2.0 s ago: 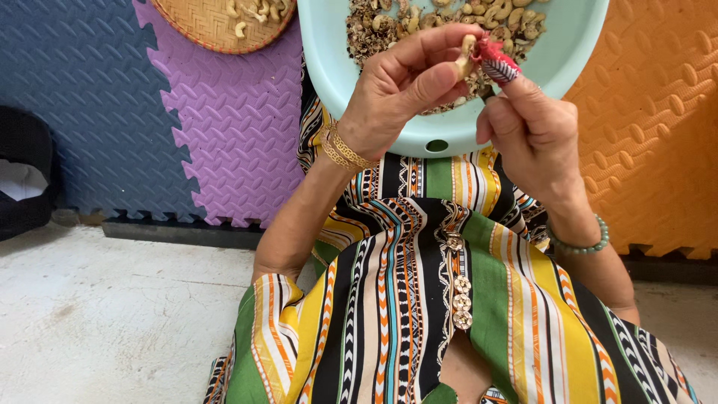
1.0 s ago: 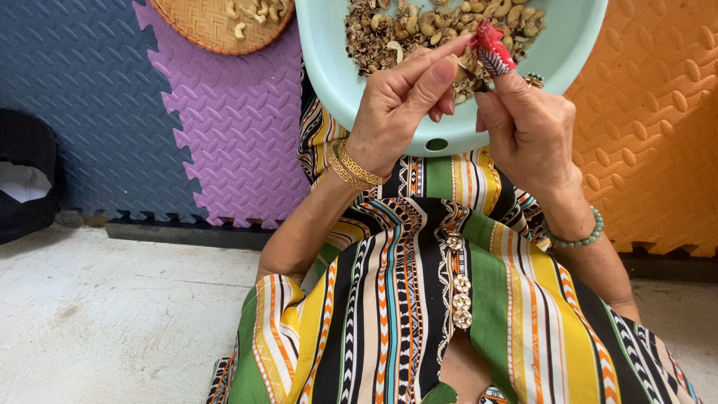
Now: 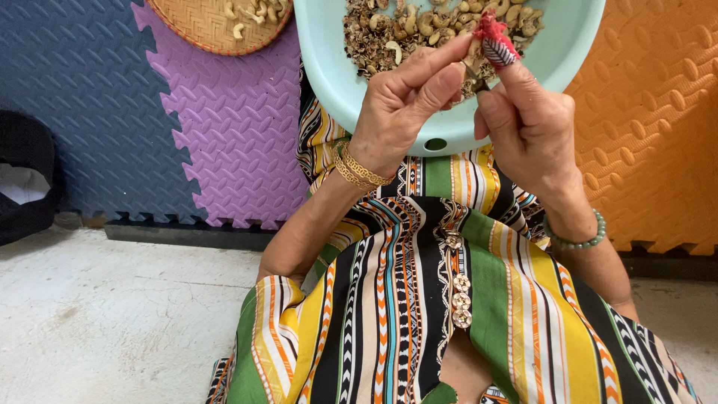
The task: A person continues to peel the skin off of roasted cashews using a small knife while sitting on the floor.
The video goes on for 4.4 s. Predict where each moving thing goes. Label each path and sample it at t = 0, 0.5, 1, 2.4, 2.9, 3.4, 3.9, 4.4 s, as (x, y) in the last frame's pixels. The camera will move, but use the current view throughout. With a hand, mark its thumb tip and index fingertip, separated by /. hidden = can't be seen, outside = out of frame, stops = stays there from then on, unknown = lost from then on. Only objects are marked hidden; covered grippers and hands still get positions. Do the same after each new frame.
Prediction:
small black-handled knife: (481, 86) (482, 82) (492, 70) (487, 86) (493, 73) (496, 83) (495, 74) (508, 65)
cashew nut: (470, 56) (465, 62) (471, 72) (461, 70) (470, 73) (472, 69) (463, 63) (470, 58)
left hand: (456, 75)/(469, 37) (457, 79)/(465, 39) (456, 81)/(472, 50) (449, 66)/(462, 46) (452, 71)/(467, 52) (458, 72)/(465, 46) (463, 76)/(457, 51) (449, 75)/(453, 49)
right hand: (487, 93)/(490, 41) (485, 87)/(483, 71) (496, 75)/(495, 53) (491, 90)/(490, 53) (494, 80)/(495, 61) (502, 86)/(503, 46) (499, 83)/(499, 54) (505, 72)/(494, 40)

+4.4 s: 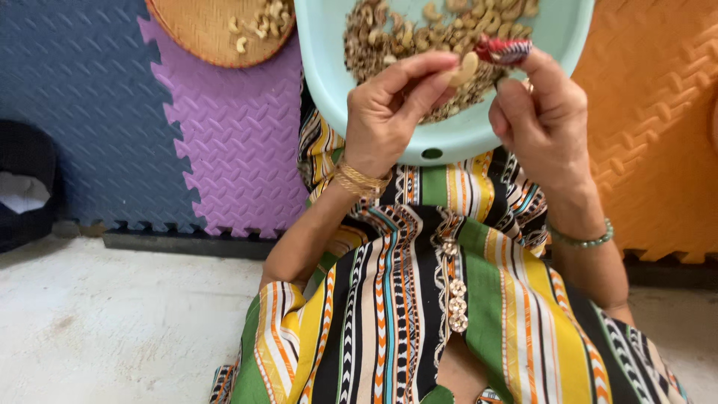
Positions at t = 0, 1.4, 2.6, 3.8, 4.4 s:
small black-handled knife: (501, 76) (308, 238) (463, 90) (475, 94) (546, 53)
cashew nut: (466, 70) (287, 252) (443, 58) (445, 85) hidden
left hand: (446, 86)/(450, 61) (282, 250)/(280, 242) (433, 57)/(437, 39) (437, 76)/(452, 50) outside
right hand: (499, 83)/(488, 53) (313, 240)/(296, 233) (470, 99)/(459, 115) (480, 98)/(470, 63) (549, 41)/(536, 5)

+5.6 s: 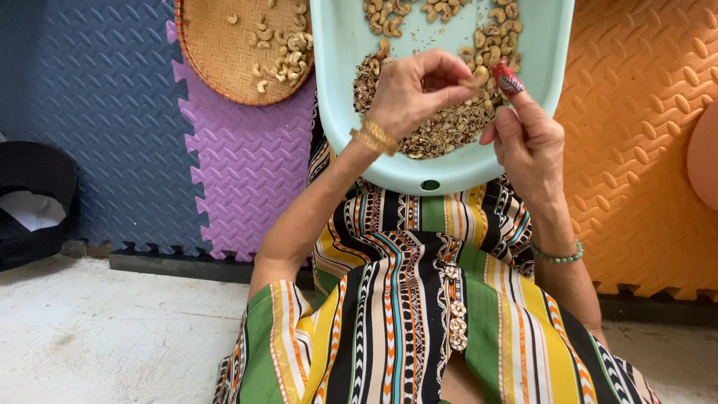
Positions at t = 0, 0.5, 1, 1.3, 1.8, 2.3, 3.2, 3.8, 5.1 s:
small black-handled knife: (501, 105) (500, 120) (489, 131) (490, 129) (489, 121) (496, 121) (495, 116) (487, 126) (485, 117)
cashew nut: (479, 76) (485, 100) (483, 97) (484, 95) (478, 102) (478, 96) (475, 104) (468, 94) (464, 99)
left hand: (472, 93)/(469, 79) (470, 110)/(476, 95) (470, 116)/(471, 103) (472, 117)/(471, 106) (468, 119)/(466, 107) (458, 105)/(464, 94) (458, 110)/(462, 103) (453, 103)/(457, 92) (464, 111)/(457, 94)
right hand: (500, 112)/(503, 72) (503, 127)/(504, 85) (493, 138)/(494, 99) (493, 135)/(495, 98) (493, 125)/(494, 101) (501, 126)/(497, 90) (498, 121)/(493, 99) (492, 131)/(482, 102) (488, 123)/(489, 86)

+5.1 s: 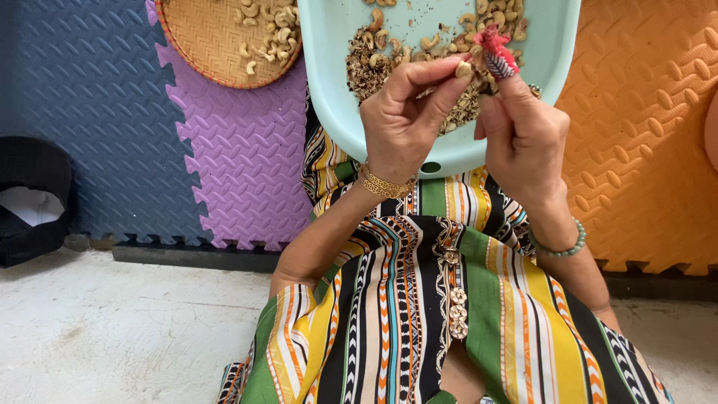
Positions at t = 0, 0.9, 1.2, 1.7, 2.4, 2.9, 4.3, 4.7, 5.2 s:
small black-handled knife: (487, 91) (492, 86) (493, 92) (485, 108) (480, 113) (476, 109) (476, 110) (480, 103) (476, 104)
cashew nut: (463, 71) (462, 69) (464, 68) (459, 72) (461, 72) (461, 80) (457, 99) stops
left hand: (463, 85)/(455, 66) (458, 86)/(454, 64) (453, 77)/(458, 53) (448, 78)/(458, 49) (450, 86)/(462, 58) (448, 91)/(460, 66) (442, 104)/(454, 76) stops
right hand: (490, 98)/(490, 55) (494, 92)/(489, 89) (497, 96)/(486, 66) (490, 116)/(480, 84) (483, 118)/(470, 99) (480, 111)/(478, 95) (479, 115)/(484, 80) (481, 111)/(475, 109) (492, 106)/(469, 97)

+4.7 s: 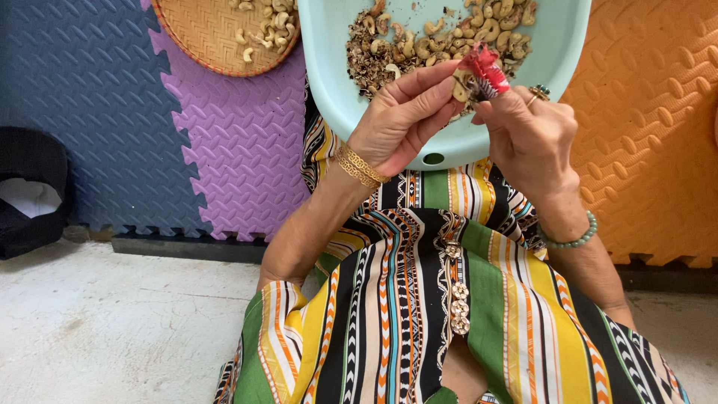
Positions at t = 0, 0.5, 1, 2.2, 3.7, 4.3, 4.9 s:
small black-handled knife: (485, 92) (481, 93) (502, 87) (489, 108) (490, 95) (494, 76) (484, 83)
cashew nut: (460, 86) (464, 86) (460, 74) (472, 70) (471, 67) (470, 75) (468, 65)
left hand: (444, 94)/(454, 65) (447, 96)/(459, 65) (445, 96)/(459, 60) (455, 87)/(469, 47) (464, 93)/(472, 44) (465, 95)/(467, 49) (464, 88)/(465, 42)
right hand: (486, 100)/(479, 98) (497, 96)/(473, 86) (504, 91)/(500, 49) (497, 114)/(483, 86) (492, 104)/(495, 69) (496, 84)/(495, 52) (485, 89)/(487, 46)

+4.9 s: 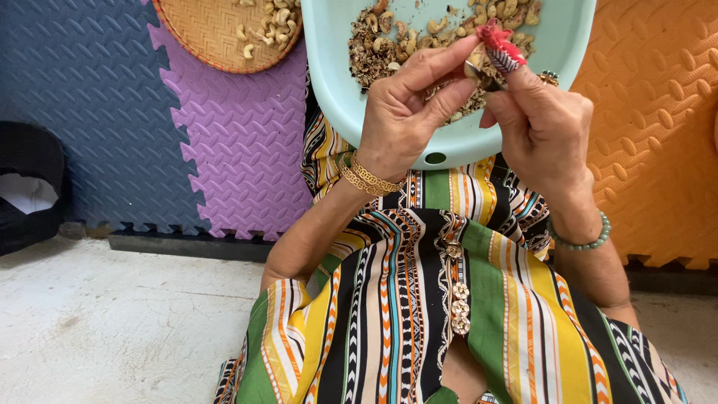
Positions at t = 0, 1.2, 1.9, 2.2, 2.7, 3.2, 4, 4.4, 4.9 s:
small black-handled knife: (490, 83) (484, 66) (485, 93) (484, 92) (499, 79) (491, 93) (520, 85) (516, 102) (497, 112)
cashew nut: (475, 64) (467, 58) (471, 67) (469, 66) (475, 77) (473, 72) (485, 71) (472, 74) (475, 83)
left hand: (470, 88)/(472, 41) (468, 84)/(461, 41) (467, 93)/(464, 56) (465, 88)/(466, 53) (474, 95)/(474, 68) (467, 78)/(469, 59) (473, 84)/(476, 66) (459, 89)/(469, 57) (457, 93)/(470, 60)
right hand: (491, 89)/(494, 45) (488, 75)/(486, 33) (489, 99)/(493, 53) (490, 100)/(488, 63) (500, 86)/(495, 57) (497, 101)/(490, 75) (528, 88)/(526, 44) (523, 107)/(502, 81) (506, 115)/(502, 60)

